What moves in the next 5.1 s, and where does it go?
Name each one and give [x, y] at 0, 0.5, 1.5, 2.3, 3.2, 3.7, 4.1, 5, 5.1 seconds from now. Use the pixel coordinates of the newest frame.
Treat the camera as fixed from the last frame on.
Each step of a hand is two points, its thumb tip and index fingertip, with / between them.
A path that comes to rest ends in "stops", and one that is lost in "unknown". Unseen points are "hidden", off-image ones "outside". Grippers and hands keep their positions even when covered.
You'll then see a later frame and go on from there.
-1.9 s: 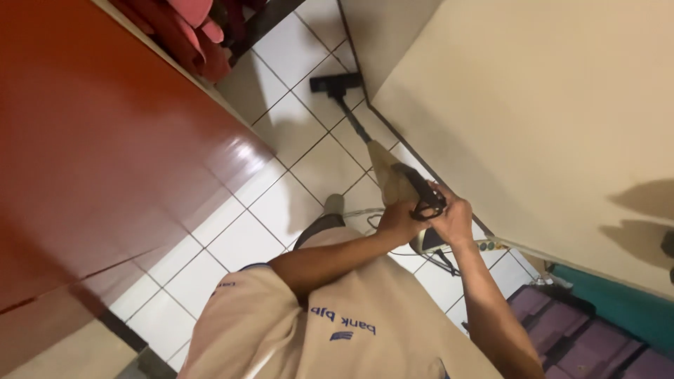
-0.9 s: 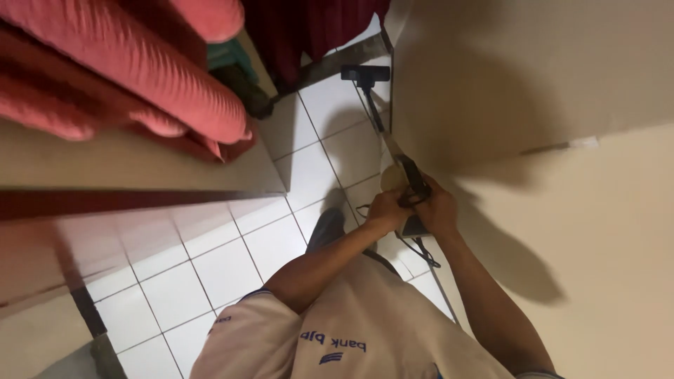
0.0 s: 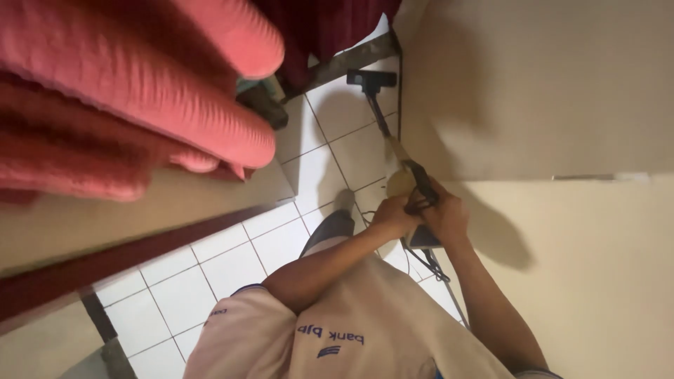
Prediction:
cream and black stick vacuum cleaner: [403, 163] [405, 294] outside [395, 305] [365, 166] [358, 156] [375, 232] [344, 204] [343, 202]
left hand: [428, 218]/[417, 209] [441, 350]/[437, 321] outside [437, 371]/[436, 346] [397, 217]/[389, 205] [389, 206]/[378, 199] [426, 296]/[423, 276] [390, 243]/[380, 237] [388, 242]/[379, 234]
right hand: [411, 205]/[425, 174] [429, 320]/[431, 296] outside [425, 342]/[427, 311] [382, 199]/[387, 172] [375, 188]/[377, 160] [411, 277]/[408, 240] [374, 229]/[368, 197] [371, 227]/[368, 196]

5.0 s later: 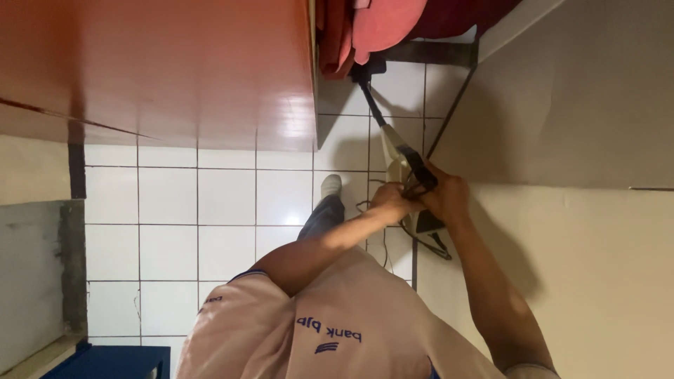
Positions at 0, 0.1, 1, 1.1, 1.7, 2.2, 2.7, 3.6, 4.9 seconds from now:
cream and black stick vacuum cleaner: [398, 153] [397, 151] [383, 164] [383, 159] [382, 250] [360, 339] outside outside [288, 369]
left hand: [425, 206]/[413, 200] [423, 205]/[413, 197] [410, 218]/[397, 209] [410, 214]/[398, 208] [419, 320]/[408, 304] outside outside outside outside
right hand: [417, 187]/[426, 155] [413, 184]/[425, 155] [400, 201]/[411, 170] [403, 190]/[407, 172] [405, 291]/[413, 269] outside/[393, 364] outside outside outside/[313, 377]

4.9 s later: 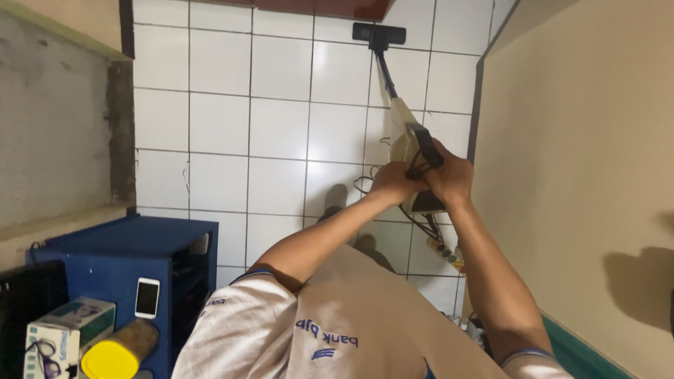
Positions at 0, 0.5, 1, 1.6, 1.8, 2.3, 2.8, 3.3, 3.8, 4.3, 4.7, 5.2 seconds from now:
cream and black stick vacuum cleaner: [406, 128] [405, 226] [399, 317] [382, 268] [372, 220] [366, 129] [359, 105] [343, 199] [319, 315] [306, 331] [285, 265] [270, 157]
left hand: [428, 185]/[417, 180] [439, 291]/[431, 275] [433, 373]/[429, 356] [415, 327]/[409, 311] [402, 283]/[397, 270] [390, 185]/[385, 178] [380, 156]/[372, 159] [371, 256]/[368, 244] [352, 372]/[351, 359] outside [307, 332]/[311, 317] [288, 221]/[288, 208]
right hand: [423, 163]/[434, 137] [429, 268]/[439, 236] [424, 352]/[427, 338] [405, 298]/[415, 272] [397, 260]/[410, 232] [381, 165]/[401, 143] [369, 137]/[392, 116] [366, 229]/[377, 205] [343, 349]/[354, 322] [332, 371]/[344, 341] [307, 301]/[322, 276] [281, 196]/[302, 172]

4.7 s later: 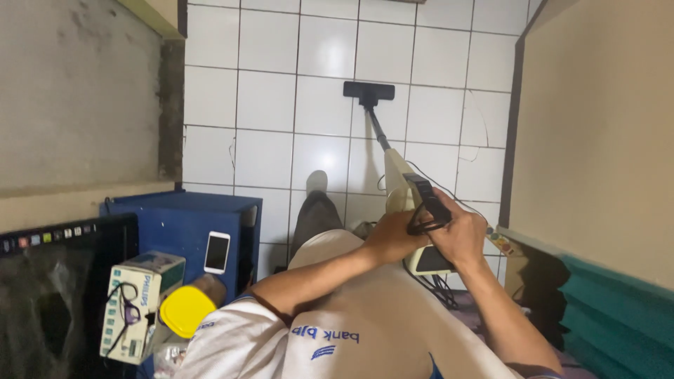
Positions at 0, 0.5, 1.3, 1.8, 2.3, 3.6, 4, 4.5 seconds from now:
cream and black stick vacuum cleaner: [400, 177] [378, 79] [367, 54] [357, 157] [352, 241] [321, 75] [321, 29] [315, 43]
left hand: [431, 237]/[429, 227] [398, 138]/[393, 130] [386, 110]/[382, 106] [383, 211]/[385, 199] [391, 302]/[390, 285] [347, 132]/[346, 125] [347, 84]/[340, 85] [340, 97]/[337, 94]
right hand: [425, 211]/[438, 188] [391, 114]/[409, 94] [377, 82]/[399, 66] [376, 186]/[397, 163] [380, 272]/[395, 242] [342, 113]/[358, 88] [339, 63]/[355, 40] [333, 75]/[353, 54]

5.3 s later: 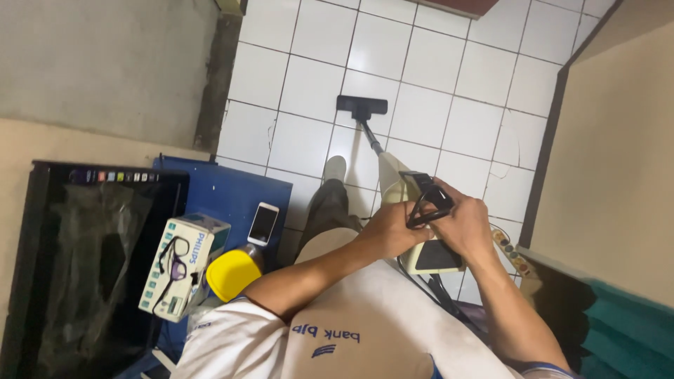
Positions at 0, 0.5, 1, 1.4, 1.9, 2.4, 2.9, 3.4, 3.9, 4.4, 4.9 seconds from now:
cream and black stick vacuum cleaner: [396, 179] [383, 196] [378, 130] [374, 55] [375, 6] [377, 51] [386, 164] [384, 197] [349, 116] [320, 16] outside
left hand: [431, 234]/[431, 217] [420, 253]/[419, 243] [403, 192]/[401, 177] [392, 109]/[387, 104] [388, 58]/[383, 55] [393, 102]/[386, 99] [418, 219]/[410, 212] [436, 248]/[434, 236] [385, 166]/[380, 156] [344, 56]/[339, 63] [333, 33]/[323, 39]
right hand: [424, 206]/[437, 179] [413, 222]/[427, 193] [395, 167]/[410, 140] [388, 92]/[402, 70] [384, 38]/[402, 20] [388, 83]/[405, 61] [407, 193]/[416, 162] [421, 226]/[422, 196] [373, 148]/[378, 120] [336, 45]/[346, 24] [322, 17]/outside

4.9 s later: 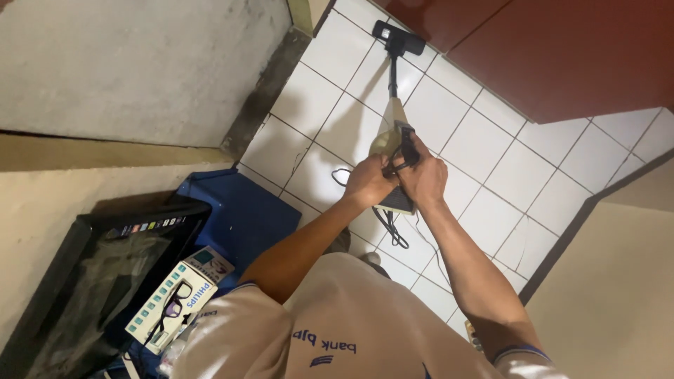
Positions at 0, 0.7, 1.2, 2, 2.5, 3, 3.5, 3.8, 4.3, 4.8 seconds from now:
cream and black stick vacuum cleaner: [394, 123] [409, 273] [443, 311] [412, 179] [401, 130] [519, 150] [671, 186] outside outside [634, 132]
left hand: [402, 175]/[389, 169] [445, 327]/[442, 311] [503, 371]/[500, 353] [484, 209]/[472, 209] [470, 141]/[455, 150] [595, 151]/[577, 143] outside outside outside outside/[669, 151]
right hand: [397, 156]/[415, 134] [433, 304]/[441, 271] [487, 353]/[483, 314] [461, 205]/[450, 172] [450, 136]/[441, 108] [574, 140]/[560, 119] outside outside outside [673, 139]/[655, 114]

